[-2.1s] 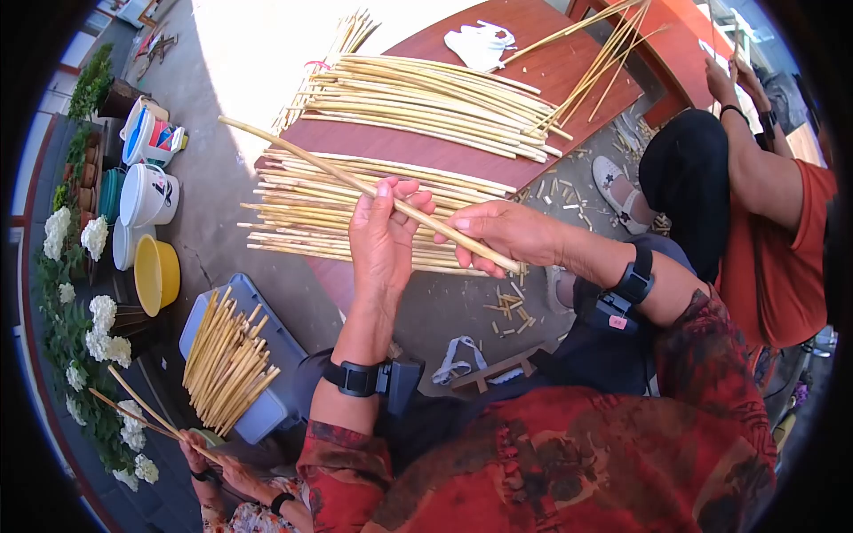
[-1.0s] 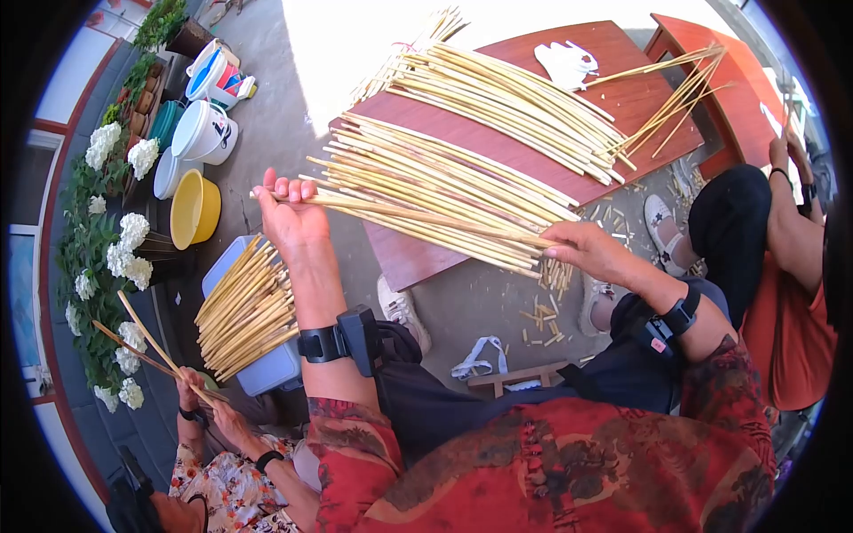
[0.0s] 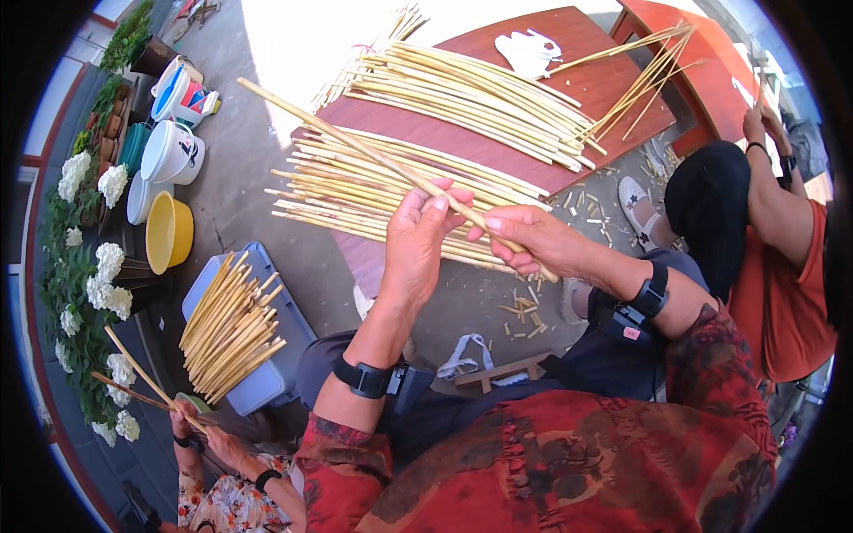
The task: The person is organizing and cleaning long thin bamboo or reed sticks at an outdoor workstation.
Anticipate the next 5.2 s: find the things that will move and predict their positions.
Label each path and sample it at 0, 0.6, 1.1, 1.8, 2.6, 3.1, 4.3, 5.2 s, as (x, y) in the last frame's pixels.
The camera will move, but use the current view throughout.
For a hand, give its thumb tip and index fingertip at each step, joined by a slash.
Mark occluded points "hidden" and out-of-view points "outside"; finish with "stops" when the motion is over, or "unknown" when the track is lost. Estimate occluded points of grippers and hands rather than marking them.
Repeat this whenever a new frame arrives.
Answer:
long pale yellow reed stick: (400, 169) (405, 168) (405, 166) (406, 163) (397, 172) (421, 165) (403, 173) (406, 178)
left hand: (450, 199)/(457, 186) (454, 205)/(464, 188) (466, 211)/(464, 188) (440, 186)/(439, 165) (390, 164)/(393, 147) (434, 174)/(438, 157) (418, 180)/(427, 163) (443, 196)/(452, 181)
right hand: (490, 219)/(472, 242) (481, 232)/(463, 215) (475, 230)/(466, 219) (488, 242)/(476, 224) (498, 239)/(490, 221) (497, 238)/(487, 218) (502, 239)/(488, 210) (501, 242)/(484, 210)

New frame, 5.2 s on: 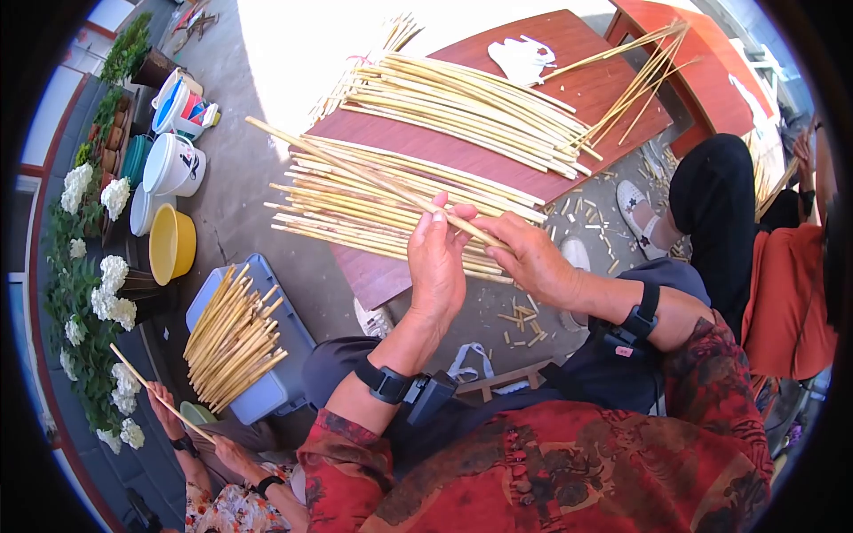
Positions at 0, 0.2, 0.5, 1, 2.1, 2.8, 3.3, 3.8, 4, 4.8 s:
long pale yellow reed stick: (400, 192) (398, 195) (405, 188) (402, 185) (383, 226) (352, 255) (377, 209) (378, 228) (380, 238) (400, 190)
left hand: (436, 209)/(446, 193) (375, 185)/(384, 169) (438, 208)/(444, 191) (457, 217)/(457, 195) (269, 207)/(275, 188) (233, 231)/(240, 209) (382, 216)/(398, 193) (311, 197)/(323, 175) (291, 204)/(302, 181) (422, 209)/(432, 191)
right hand: (495, 254)/(477, 223) (493, 255)/(477, 224) (497, 251)/(483, 221) (491, 248)/(476, 220) (520, 258)/(504, 238) (483, 281)/(476, 295) (464, 258)/(449, 283) (476, 280)/(466, 292) (487, 292)/(478, 305) (481, 248)/(466, 258)

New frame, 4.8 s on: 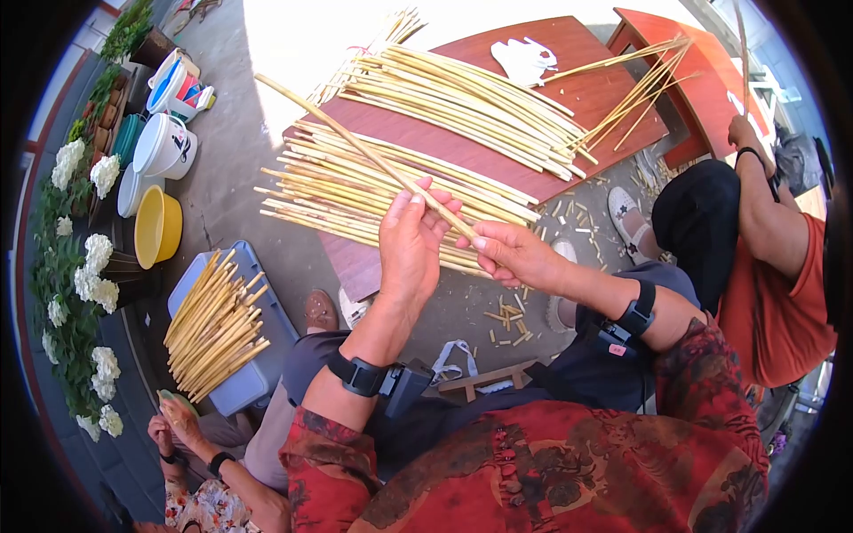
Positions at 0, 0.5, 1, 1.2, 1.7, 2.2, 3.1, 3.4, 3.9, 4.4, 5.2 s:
long pale yellow reed stick: (397, 176) (402, 181) (404, 166) (389, 184) (396, 176) (409, 168) (406, 182) (396, 184) (389, 184) (396, 190) (380, 198)
left hand: (419, 196)/(429, 179) (407, 187)/(415, 169) (432, 195)/(444, 178) (371, 171)/(384, 156) (407, 181)/(417, 166) (446, 203)/(452, 183) (387, 164)/(397, 155) (373, 161)/(382, 153) (366, 164)/(378, 154) (366, 168)/(382, 158) (340, 170)/(371, 164)
right hand: (477, 239)/(460, 249) (480, 256)/(471, 254) (480, 244)/(465, 235) (476, 259)/(463, 264) (480, 248)/(485, 249) (481, 239)/(469, 231) (480, 240)/(456, 252) (479, 254)/(457, 267) (479, 257)/(455, 266) (470, 243)/(444, 250) (459, 257)/(437, 269)

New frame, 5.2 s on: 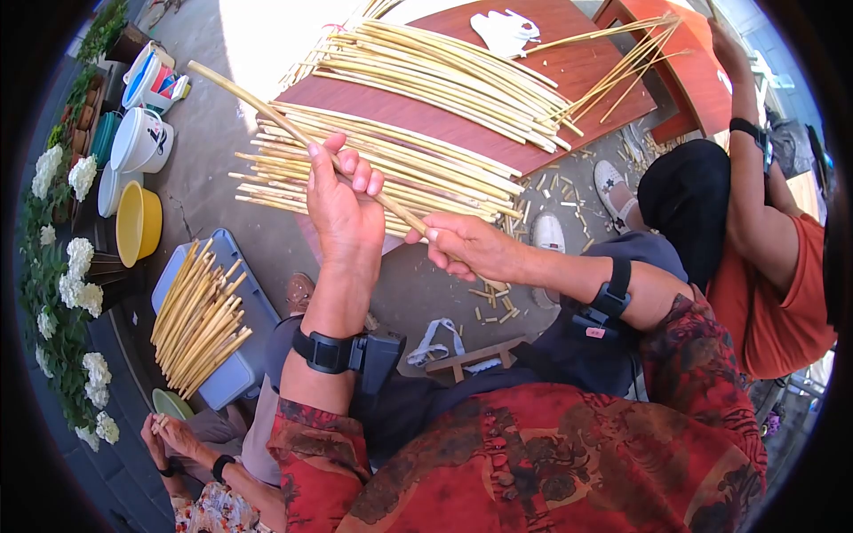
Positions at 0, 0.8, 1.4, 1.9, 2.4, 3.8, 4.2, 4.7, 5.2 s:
long pale yellow reed stick: (349, 173) (352, 174) (348, 180) (319, 191) (345, 183) (323, 200) (323, 188) (320, 202) (362, 183)
left hand: (306, 146)/(339, 138) (306, 144)/(346, 138) (299, 148)/(347, 140) (257, 152)/(305, 134) (294, 146)/(339, 132) (252, 156)/(287, 144) (258, 155)/(302, 135) (241, 156)/(280, 138) (337, 157)/(382, 150)
right hand: (436, 233)/(414, 246) (433, 238)/(413, 245) (431, 239)/(409, 246) (446, 261)/(422, 271) (424, 237)/(404, 247) (453, 264)/(431, 273) (437, 255)/(422, 264) (450, 263)/(422, 264) (420, 234)/(416, 256)

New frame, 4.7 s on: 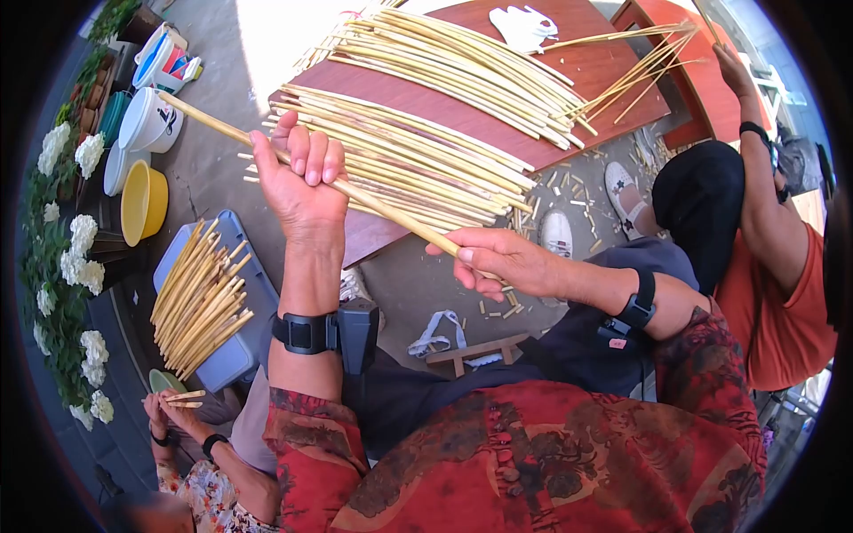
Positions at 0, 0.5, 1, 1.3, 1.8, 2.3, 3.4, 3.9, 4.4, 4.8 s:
long pale yellow reed stick: (332, 183) (375, 167) (382, 203) (379, 188) (356, 172) (364, 173) (357, 174) (349, 172) (385, 217) (393, 307)
left hand: (253, 133)/(295, 117) (351, 139)/(397, 135) (191, 182)/(214, 161) (201, 182)/(227, 158) (346, 153)/(365, 141) (377, 160)/(387, 149) (310, 139)/(343, 127) (288, 136)/(314, 129) (375, 197)/(397, 195) (412, 310)/(428, 305)
right hand: (461, 252)/(432, 252) (431, 221)/(426, 244) (491, 226)/(482, 211) (485, 204)/(475, 184) (448, 197)/(439, 177) (440, 212)/(434, 190) (447, 210)/(435, 237) (467, 223)/(462, 198) (514, 303)/(495, 301) (490, 371)/(480, 357)

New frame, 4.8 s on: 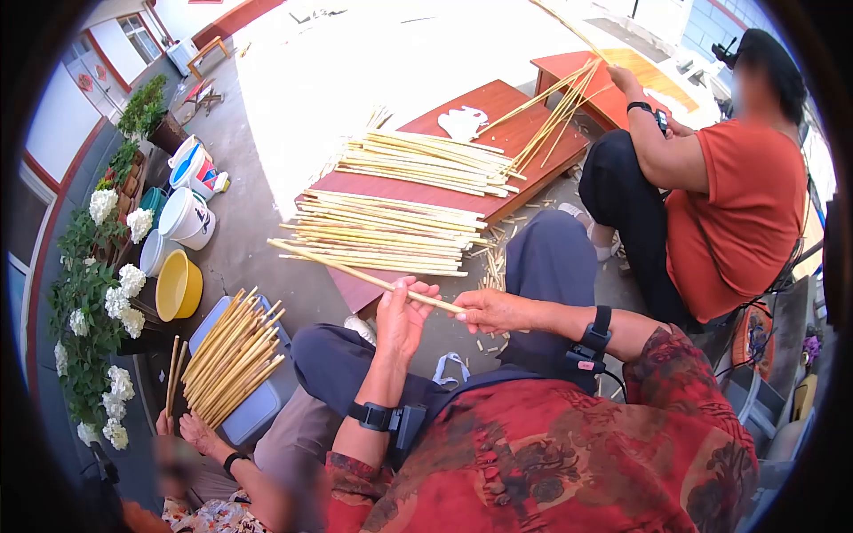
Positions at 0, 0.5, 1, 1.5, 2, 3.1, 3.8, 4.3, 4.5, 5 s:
long pale yellow reed stick: (384, 284) (389, 313) (396, 310) (364, 294) (316, 259) (369, 205) (362, 238) (365, 199) (349, 239) (362, 161)
left hand: (396, 286)/(408, 286) (400, 305)/(409, 303) (410, 306)/(417, 303) (387, 291)/(398, 283) (360, 259)/(364, 253) (377, 206)/(389, 203) (264, 228)/(274, 217) (354, 204)/(369, 197) (256, 227)/(265, 217) (379, 182)/(382, 171)
right hand: (459, 322)/(453, 322) (472, 331)/(467, 329) (476, 333)/(468, 335) (441, 320)/(444, 329) (390, 283)/(382, 278) (413, 232)/(419, 237) (433, 235)/(433, 245) (420, 229)/(417, 246) (430, 251)/(430, 270) (420, 200)/(418, 216)

